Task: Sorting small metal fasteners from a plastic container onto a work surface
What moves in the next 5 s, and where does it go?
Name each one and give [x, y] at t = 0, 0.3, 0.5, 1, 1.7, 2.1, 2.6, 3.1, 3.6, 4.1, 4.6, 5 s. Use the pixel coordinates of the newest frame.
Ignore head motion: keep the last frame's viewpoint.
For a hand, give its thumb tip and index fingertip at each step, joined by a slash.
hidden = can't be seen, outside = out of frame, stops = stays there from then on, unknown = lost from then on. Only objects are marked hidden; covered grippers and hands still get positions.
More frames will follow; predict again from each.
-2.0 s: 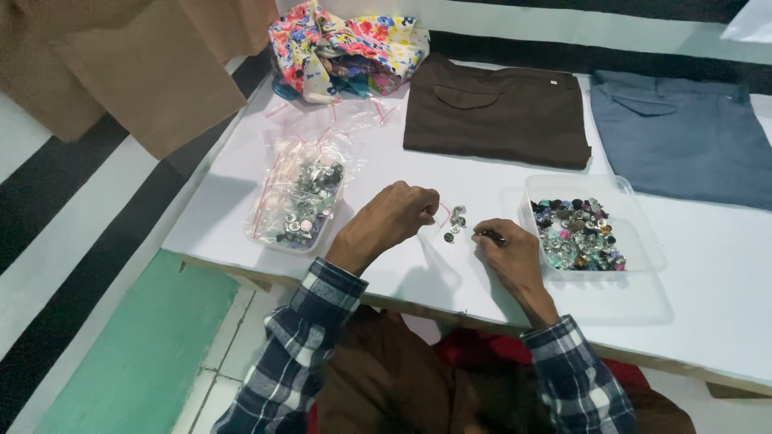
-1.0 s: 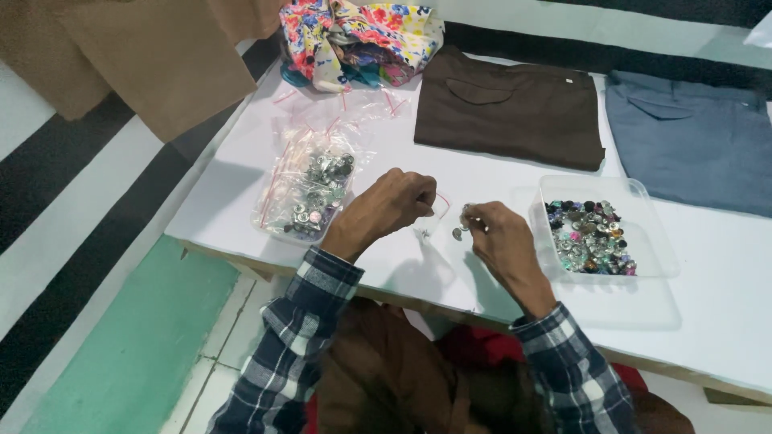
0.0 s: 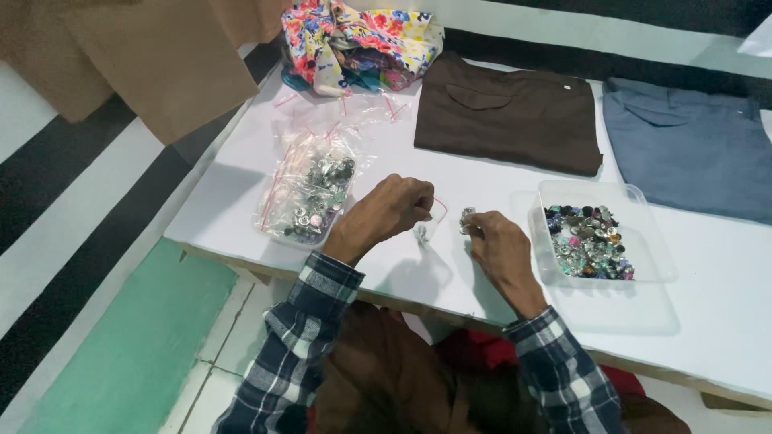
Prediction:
small clear zip bag with red seal: [427, 222] [433, 225] [434, 223] [428, 224] [442, 228] [429, 223] [435, 225] [429, 221] [433, 223] [441, 223] [457, 224] [459, 230]
dark round metal button: [464, 229] [465, 232] [474, 224] [476, 212] [463, 211] hidden hidden hidden hidden hidden hidden hidden
left hand: [424, 216]/[423, 217] [431, 216]/[428, 217] [433, 216]/[428, 217] [427, 214]/[424, 214] [438, 219]/[435, 220] [424, 219]/[424, 218] [431, 215]/[428, 218] [423, 216]/[421, 217] [424, 212]/[423, 215] [437, 212]/[436, 213] [456, 217]/[448, 216] [459, 225]/[457, 213]
right hand: [473, 230]/[466, 225] [467, 236]/[466, 231] [475, 225]/[475, 218] [482, 213]/[478, 205] [465, 212]/[464, 204] [473, 224]/[466, 212] [463, 211]/[466, 201] [486, 208]/[481, 200] [469, 220]/[467, 213] [453, 213]/[447, 191] [462, 221]/[469, 191] [471, 228]/[484, 191]

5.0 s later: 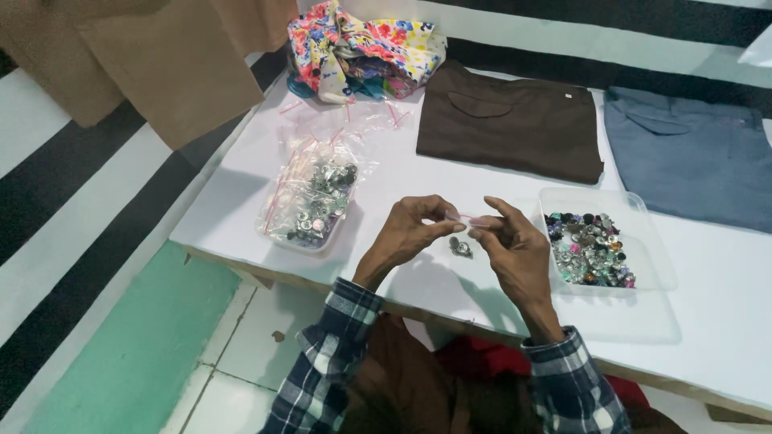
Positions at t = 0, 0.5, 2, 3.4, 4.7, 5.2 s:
small clear zip bag with red seal: [462, 235] [456, 237] [378, 181] [320, 164] hidden hidden
left hand: [462, 230]/[460, 218] [460, 233]/[462, 220] [347, 196]/[341, 177] [287, 141]/[294, 128] [576, 232]/[590, 231] [546, 238]/[565, 236]
right hand: [474, 233]/[487, 197] [463, 225]/[464, 215] [391, 191]/[395, 187] [341, 182]/[344, 159] [608, 238]/[587, 232] [589, 245]/[576, 232]

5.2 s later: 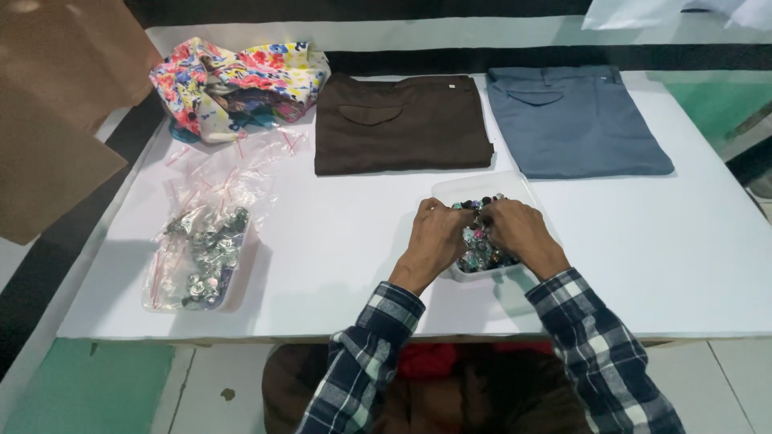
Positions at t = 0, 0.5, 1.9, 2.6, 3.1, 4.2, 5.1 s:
left hand: [454, 232]/[471, 225] [465, 237]/[474, 228] [447, 220]/[468, 201] [448, 221]/[468, 194] [455, 220]/[466, 198] [471, 226]/[474, 213] [457, 210]/[461, 212]
right hand: [494, 228]/[482, 218] [485, 232]/[477, 216] [474, 222]/[465, 211] [482, 223]/[468, 217] [473, 238]/[472, 233] [477, 218]/[472, 227] [486, 221]/[480, 211]

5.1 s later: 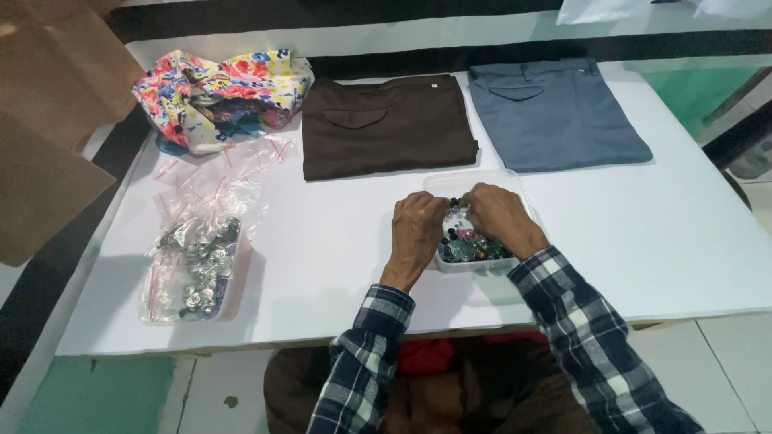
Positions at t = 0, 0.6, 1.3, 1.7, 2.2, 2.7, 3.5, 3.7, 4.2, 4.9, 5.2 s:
dark round metal button: hidden hidden hidden [455, 205] [455, 209] [371, 232] [374, 235] stops
left hand: [442, 208]/[446, 209] [444, 207]/[447, 208] [443, 209]/[447, 207] [442, 209]/[448, 206] [446, 205]/[452, 202] [365, 225]/[364, 219] [365, 240]/[365, 230] [367, 241]/[366, 229] [364, 238]/[357, 218] [435, 207]/[451, 187] [440, 206]/[451, 187]
right hand: [471, 216]/[465, 207] [486, 212]/[477, 207] [456, 215]/[459, 212] [461, 207]/[452, 202] [459, 211]/[449, 200] [373, 234]/[372, 227] [376, 240]/[377, 228] [377, 239]/[378, 227] [375, 253]/[374, 230] [445, 219]/[446, 217] [467, 214]/[462, 207]

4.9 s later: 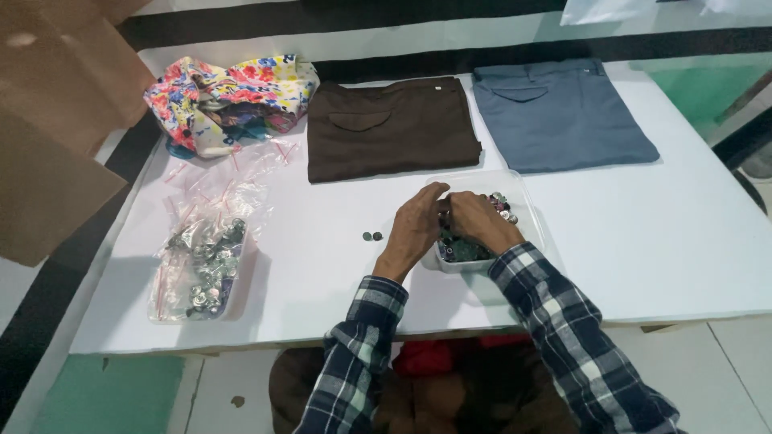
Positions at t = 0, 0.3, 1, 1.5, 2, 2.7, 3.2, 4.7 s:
left hand: [434, 206]/[449, 186] [438, 205]/[449, 185] [461, 209]/[464, 202] [459, 205]/[462, 203] [457, 205]/[458, 200] [450, 203]/[457, 196] [448, 206]/[455, 198] [449, 211]/[456, 201]
right hand: [445, 218]/[446, 216] [466, 212]/[461, 206] [462, 197]/[462, 205] [472, 204]/[467, 198] [493, 204]/[488, 203] [491, 218]/[480, 216] [497, 202]/[486, 200] [482, 216]/[474, 205]

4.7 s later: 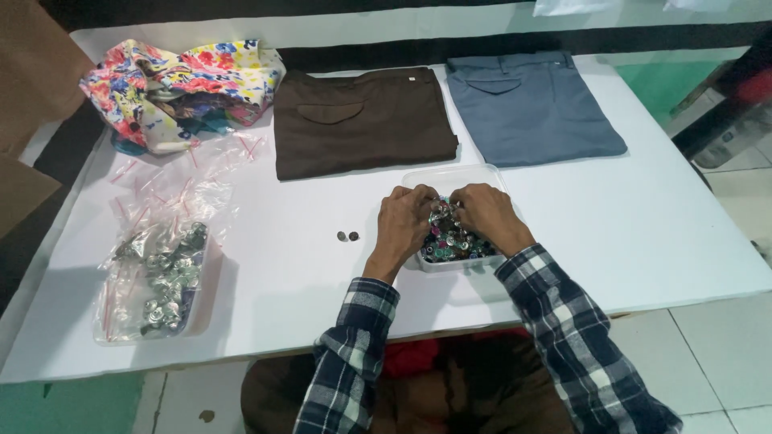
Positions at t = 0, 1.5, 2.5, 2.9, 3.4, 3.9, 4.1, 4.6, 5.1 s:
round silver metal button: hidden hidden hidden hidden [409, 188] [337, 250] stops
round gray metal button: hidden hidden [437, 200] [442, 200] [432, 192] [349, 251] [353, 249] [352, 245] [351, 242]
left hand: [428, 209]/[434, 199] [430, 207]/[432, 198] [428, 215]/[432, 196] [437, 197]/[440, 186] [409, 192]/[412, 183] [335, 251]/[335, 246] [338, 253]/[341, 247] [339, 253]/[337, 242] [338, 248]/[330, 238]
right hand: [459, 212]/[451, 202] [454, 203]/[449, 195] [442, 206]/[435, 195] [446, 206]/[445, 190] [432, 192]/[436, 182] [352, 256]/[349, 250] [355, 253]/[354, 245] [358, 249]/[359, 233] [352, 244]/[355, 235]

